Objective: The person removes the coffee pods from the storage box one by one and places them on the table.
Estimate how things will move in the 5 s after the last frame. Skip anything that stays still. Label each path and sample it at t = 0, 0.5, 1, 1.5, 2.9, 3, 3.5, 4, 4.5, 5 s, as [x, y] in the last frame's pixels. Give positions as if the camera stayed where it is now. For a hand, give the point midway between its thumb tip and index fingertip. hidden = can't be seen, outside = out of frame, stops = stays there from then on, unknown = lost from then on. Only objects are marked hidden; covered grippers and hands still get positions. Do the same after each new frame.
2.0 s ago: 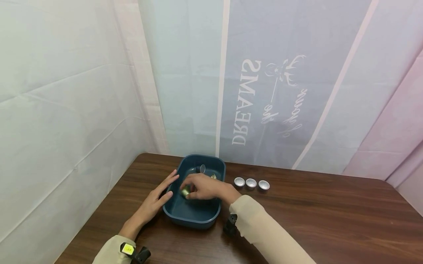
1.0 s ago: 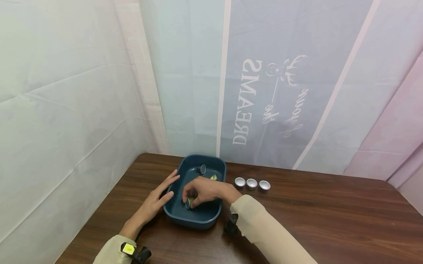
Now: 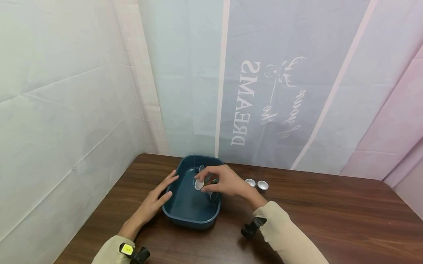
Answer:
green coffee pod: [200, 184] [228, 174] [253, 176] [276, 178] [276, 188] stops
right hand: [203, 188] [234, 179] [260, 182] [283, 184] [280, 190] [280, 190] [279, 190] [286, 181] [253, 180] [221, 178]

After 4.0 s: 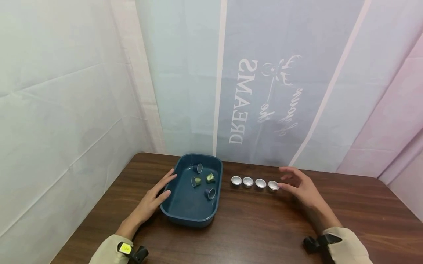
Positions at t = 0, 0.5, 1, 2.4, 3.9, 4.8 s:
green coffee pod: [196, 182] [196, 182] [196, 182] [196, 182] [194, 183] [209, 169]
right hand: [284, 179] [251, 178] [219, 176] [194, 184] [193, 185] [211, 172]

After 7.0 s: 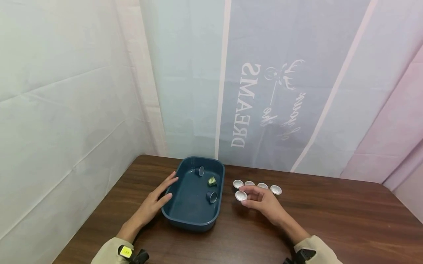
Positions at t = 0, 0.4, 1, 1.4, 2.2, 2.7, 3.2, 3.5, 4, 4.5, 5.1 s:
right hand: [245, 198] [244, 201] [242, 202] [242, 202] [242, 201] [243, 200] [243, 200] [244, 196] [246, 194] [242, 185] [216, 193]

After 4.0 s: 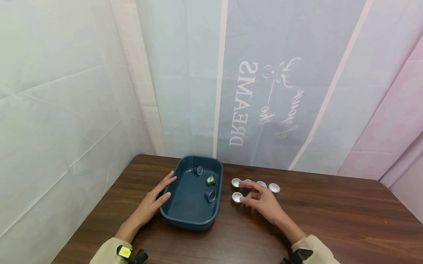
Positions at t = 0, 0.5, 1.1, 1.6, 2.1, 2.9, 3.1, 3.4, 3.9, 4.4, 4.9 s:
dark blue coffee pod: [210, 197] [210, 197] [210, 197] [210, 196] [210, 195] [199, 197] [196, 199] [195, 200] [194, 200] [193, 197] [193, 194]
right hand: [244, 193] [241, 184] [215, 192] [211, 196] [210, 198] [199, 201] [196, 203] [195, 203] [195, 204] [194, 201] [194, 198]

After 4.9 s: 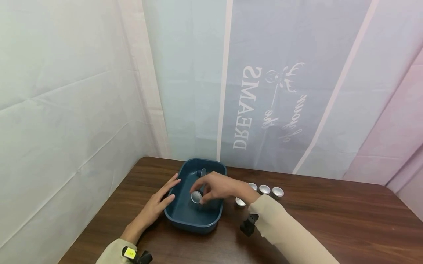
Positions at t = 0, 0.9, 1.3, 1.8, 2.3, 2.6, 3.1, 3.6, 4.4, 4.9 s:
dark blue coffee pod: [197, 197] [218, 181] [234, 185] [253, 189] [261, 196] [261, 197] [257, 201] stops
right hand: [197, 200] [221, 183] [238, 187] [257, 192] [266, 198] [265, 201] [261, 203] stops

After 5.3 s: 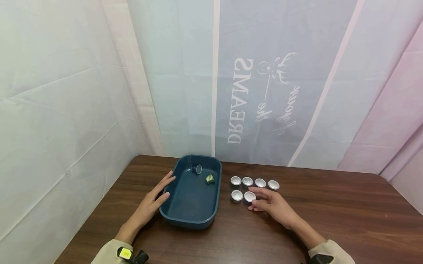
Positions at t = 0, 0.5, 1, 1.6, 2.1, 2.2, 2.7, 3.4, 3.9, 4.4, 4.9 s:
dark blue coffee pod: [197, 169] [197, 169] [197, 169] [197, 169] [197, 169] [197, 169] [197, 169] [197, 169] [198, 171] [199, 171] [197, 183]
right hand: [255, 197] [257, 197] [260, 191] [245, 178] [224, 174] [221, 173] [213, 169] [207, 168] [202, 175] [201, 173] [197, 185]

